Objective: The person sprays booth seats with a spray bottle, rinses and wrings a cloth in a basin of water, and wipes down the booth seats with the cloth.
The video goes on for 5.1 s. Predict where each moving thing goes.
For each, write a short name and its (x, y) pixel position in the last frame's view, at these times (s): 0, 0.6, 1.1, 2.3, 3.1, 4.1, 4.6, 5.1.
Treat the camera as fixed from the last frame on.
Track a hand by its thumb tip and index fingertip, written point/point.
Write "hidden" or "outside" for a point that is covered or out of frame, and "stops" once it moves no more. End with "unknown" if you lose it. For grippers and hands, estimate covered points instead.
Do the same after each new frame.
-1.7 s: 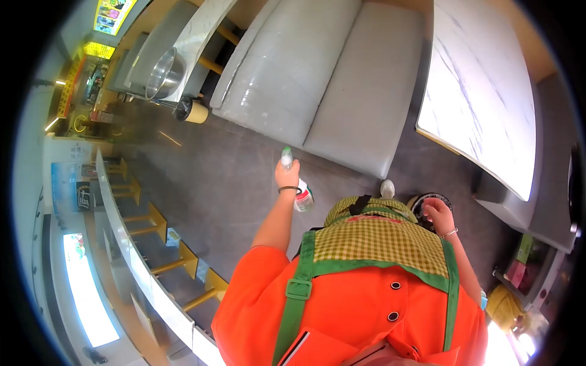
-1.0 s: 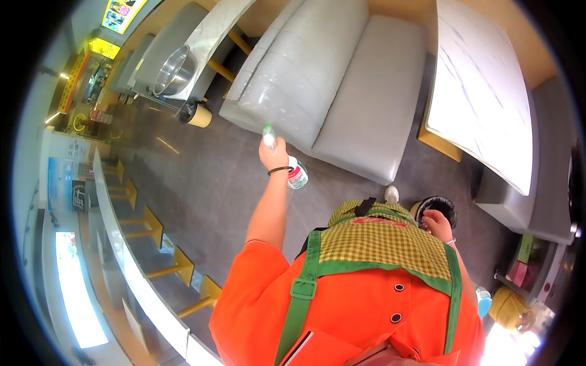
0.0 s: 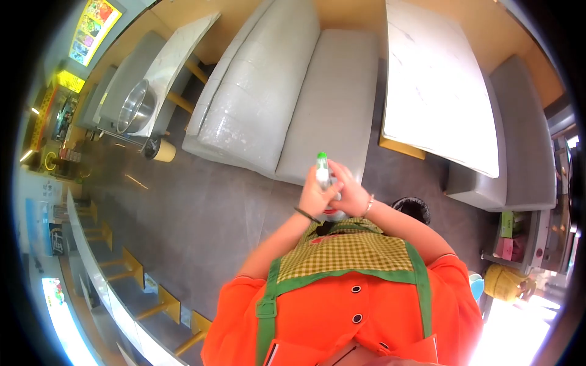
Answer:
white spray bottle with green nozzle: (326, 188) (372, 68) (360, 26) (397, 44) (412, 55) stops
left hand: (343, 185)/(327, 167) (313, 151)/(310, 147) (328, 122)/(325, 122) (324, 133)/(320, 133) (274, 204)/(269, 200) (159, 228)/(158, 226) (119, 146)/(120, 145) (129, 135)/(129, 135)
right hand: (328, 199)/(329, 162) (358, 41)/(360, 44) (355, 5)/(356, 8) (397, 25)/(400, 27) (402, 72)/(410, 74) (144, 144)/(146, 141) (151, 144)/(154, 144) (140, 157)/(146, 157)

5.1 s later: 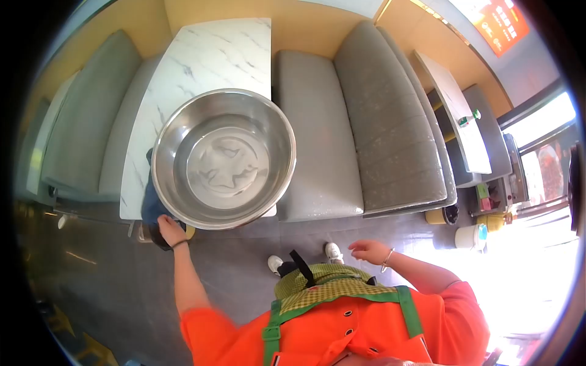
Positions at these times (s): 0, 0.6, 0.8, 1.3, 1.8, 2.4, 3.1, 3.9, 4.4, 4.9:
dark blue cloth: (153, 203) (330, 241) (382, 221) (392, 154) (359, 145) (345, 138) (446, 111) (416, 96) (404, 79) (402, 77)
stainless steel basin: (223, 159) (223, 159) (223, 159) (223, 159) (227, 151) (202, 138) (171, 106) stops
left hand: (169, 217)/(168, 216) (373, 255)/(374, 252) (388, 260)/(388, 250) (319, 178)/(318, 164) (258, 213)/(262, 213) (185, 196)/(185, 194) (198, 159)/(205, 165) (273, 84)/(274, 71) stops
right hand: (354, 254)/(350, 250) (336, 243)/(332, 242) (367, 219)/(366, 213) (377, 166)/(377, 163) (348, 158)/(346, 152) (336, 152)/(328, 147) (444, 108)/(450, 104) (406, 101)/(414, 94) (397, 80)/(407, 78) (396, 78)/(406, 75)

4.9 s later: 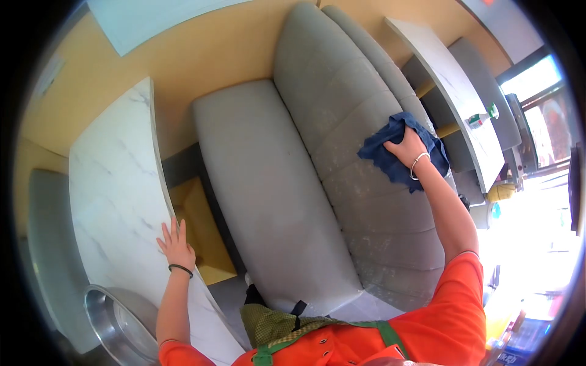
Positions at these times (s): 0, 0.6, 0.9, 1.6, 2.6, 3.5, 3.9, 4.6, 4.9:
dark blue cloth: (401, 149) (400, 152) (402, 152) (336, 47) (327, 29) (394, 126) (440, 239) (438, 343) (470, 284)
left hand: (183, 247)/(181, 220) (181, 248)/(181, 223) (187, 242)/(187, 217) (187, 250)/(187, 226) (200, 263)/(193, 232) (181, 246)/(186, 233) (173, 237)/(177, 221) (262, 321)/(269, 308) (288, 343)/(289, 331)
right hand: (387, 141)/(405, 120) (387, 142)/(405, 120) (389, 148)/(405, 122) (323, 41)/(340, 23) (319, 27)/(323, 16) (391, 133)/(404, 109) (439, 249)/(452, 229) (456, 344)/(456, 332) (456, 299)/(470, 277)

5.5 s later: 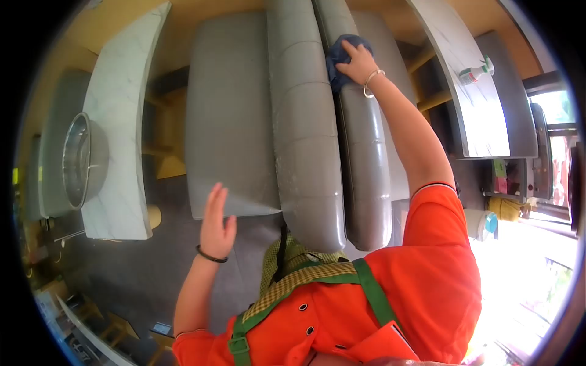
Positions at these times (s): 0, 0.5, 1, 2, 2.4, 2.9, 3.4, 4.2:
dark blue cloth: (346, 60) (370, 182) (355, 83) outside outside outside outside (373, 152)
left hand: (228, 218)/(221, 191) (337, 268)/(340, 249) (376, 222)/(377, 201) (369, 91)/(336, 65) (374, 103)/(341, 81) (370, 100)/(342, 77) (366, 99)/(333, 75) (382, 133)/(366, 95)
right hand: (340, 68)/(344, 43) (368, 200)/(353, 182) (346, 94)/(335, 84) outside outside outside outside (376, 166)/(380, 137)

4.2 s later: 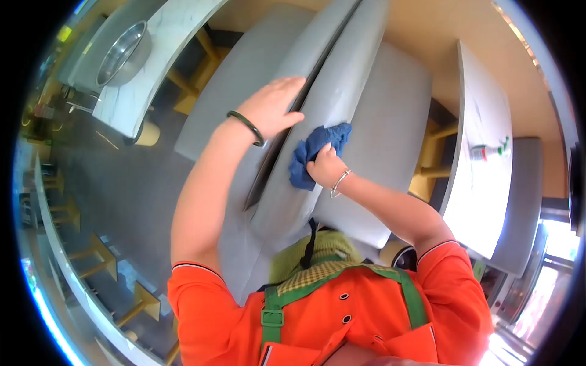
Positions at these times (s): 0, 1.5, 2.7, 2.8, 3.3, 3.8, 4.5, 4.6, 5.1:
dark blue cloth: (317, 152) (278, 200) (244, 181) (256, 193) (224, 196) (216, 180) (229, 149) (240, 122) (211, 234)
left hand: (300, 114)/(302, 79) (211, 320)/(203, 310) (182, 314)/(176, 307) (189, 320)/(184, 313) (142, 272)/(140, 263) (134, 237)/(133, 226) (127, 215)/(129, 206) (119, 206)/(121, 198) (118, 169)/(122, 159)
right hand: (311, 163)/(333, 144) (267, 219)/(266, 213) (237, 194)/(239, 186) (254, 207)/(254, 200) (208, 204)/(206, 198) (211, 176)/(210, 152) (225, 150)/(226, 149) (234, 123)/(234, 119) (222, 227)/(227, 198)

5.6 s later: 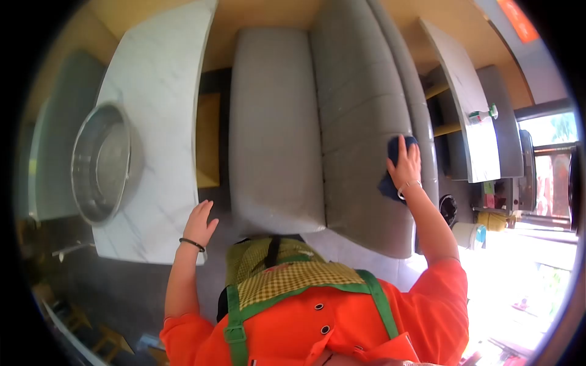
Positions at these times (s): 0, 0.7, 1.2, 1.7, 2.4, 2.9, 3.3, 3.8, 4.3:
dark blue cloth: (397, 168) (387, 92) (373, 52) (358, 25) (342, 2) (309, 22) (281, 45) (245, 78) (274, 29)
left hand: (216, 221)/(211, 203) (201, 128)/(196, 103) (194, 127)/(196, 105) (201, 90)/(192, 71) (198, 89)/(191, 70) unknown
right hand: (391, 161)/(404, 136) (383, 78)/(400, 65) (367, 44)/(375, 28) (355, 25)/(355, 9) (334, 1)/outside unknown

